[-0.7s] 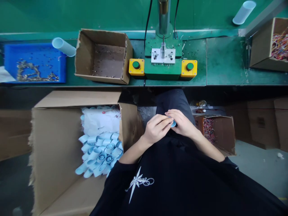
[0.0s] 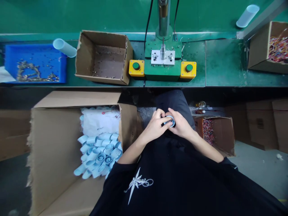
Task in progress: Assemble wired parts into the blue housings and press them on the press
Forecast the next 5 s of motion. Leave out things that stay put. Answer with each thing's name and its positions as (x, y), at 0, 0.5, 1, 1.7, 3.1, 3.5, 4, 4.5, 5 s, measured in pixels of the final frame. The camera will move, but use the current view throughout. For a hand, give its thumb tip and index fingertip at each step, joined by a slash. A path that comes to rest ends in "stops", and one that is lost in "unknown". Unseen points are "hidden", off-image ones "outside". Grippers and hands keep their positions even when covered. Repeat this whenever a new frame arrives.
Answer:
light blue plastic housing: (170, 121) (170, 118) (169, 120) (164, 115) (167, 42) (167, 40) (165, 37) (167, 45) (167, 45)
left hand: (171, 123)/(173, 122) (163, 119)/(166, 111) (169, 120)/(170, 120) (168, 118)/(166, 103) unknown
right hand: (166, 123)/(167, 108) (167, 120)/(168, 105) (165, 122)/(164, 108) (166, 117)/(159, 112) (157, 49)/(166, 24) (157, 46)/(164, 20) (155, 46)/(165, 24) (180, 56)/(185, 48) (191, 69)/(189, 70)

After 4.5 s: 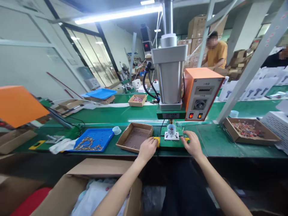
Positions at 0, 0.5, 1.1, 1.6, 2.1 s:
left hand: (156, 142)/(157, 145) (159, 136)/(161, 138) (172, 129)/(169, 130) unknown
right hand: (180, 137)/(181, 133) (188, 144)/(187, 144) stops

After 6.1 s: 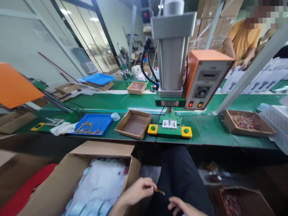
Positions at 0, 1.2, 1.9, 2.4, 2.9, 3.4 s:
light blue plastic housing: hidden (175, 176) (172, 177) (172, 176) (166, 174) (181, 129)
small metal part with wires: (157, 190) (168, 188) hidden hidden hidden (178, 126)
left hand: (155, 190)/(157, 190) (173, 192)/(173, 186) (175, 180)/(176, 178) (176, 174)/(171, 161) (170, 173)/(166, 156) (130, 129)/(129, 130)
right hand: outside/(167, 203) (175, 178)/(171, 166) (173, 179)/(168, 168) (173, 177)/(167, 168) (167, 175)/(160, 168) (173, 131)/(176, 120)

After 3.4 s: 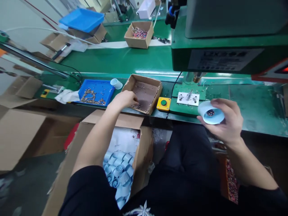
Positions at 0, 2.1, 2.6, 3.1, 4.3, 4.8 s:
light blue plastic housing: (212, 113) (183, 93) stops
right hand: (199, 118)/(212, 102) (200, 115)/(205, 111) stops

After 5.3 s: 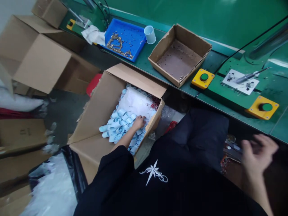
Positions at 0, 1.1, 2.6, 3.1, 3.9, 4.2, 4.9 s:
light blue plastic housing: hidden (168, 135) (210, 150) (206, 149) (202, 148) (200, 146) (200, 150)
small metal part with wires: hidden (165, 121) (190, 147) (198, 154) hidden hidden hidden
left hand: (144, 121)/(145, 118) (159, 121)/(164, 121) (190, 150)/(196, 147) (199, 160)/(206, 156) (198, 154)/(202, 152) (201, 148)/(198, 146) (203, 154)/(206, 134)
right hand: (241, 138)/(253, 136) (181, 156)/(190, 134) (199, 148)/(206, 139) (197, 148)/(203, 138) (195, 147)/(200, 137) (193, 146)/(195, 136) (195, 146)/(197, 140)

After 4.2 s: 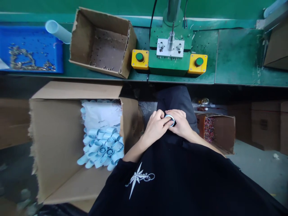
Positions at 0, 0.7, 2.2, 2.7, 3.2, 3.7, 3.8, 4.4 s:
light blue plastic housing: (170, 120) (169, 123) (180, 18) (175, 30) (176, 32) stops
left hand: (171, 121)/(170, 121) (173, 126)/(171, 107) (102, 53)/(104, 58) (136, 56)/(137, 59) (146, 54)/(146, 60) (174, 19)/(167, 21) (179, 20)/(172, 24) (148, 34)/(148, 43)
right hand: (167, 123)/(165, 114) (167, 122)/(164, 117) (167, 36)/outside (169, 51)/(179, 36) (198, 59)/(197, 59) (198, 62)/(198, 58) stops

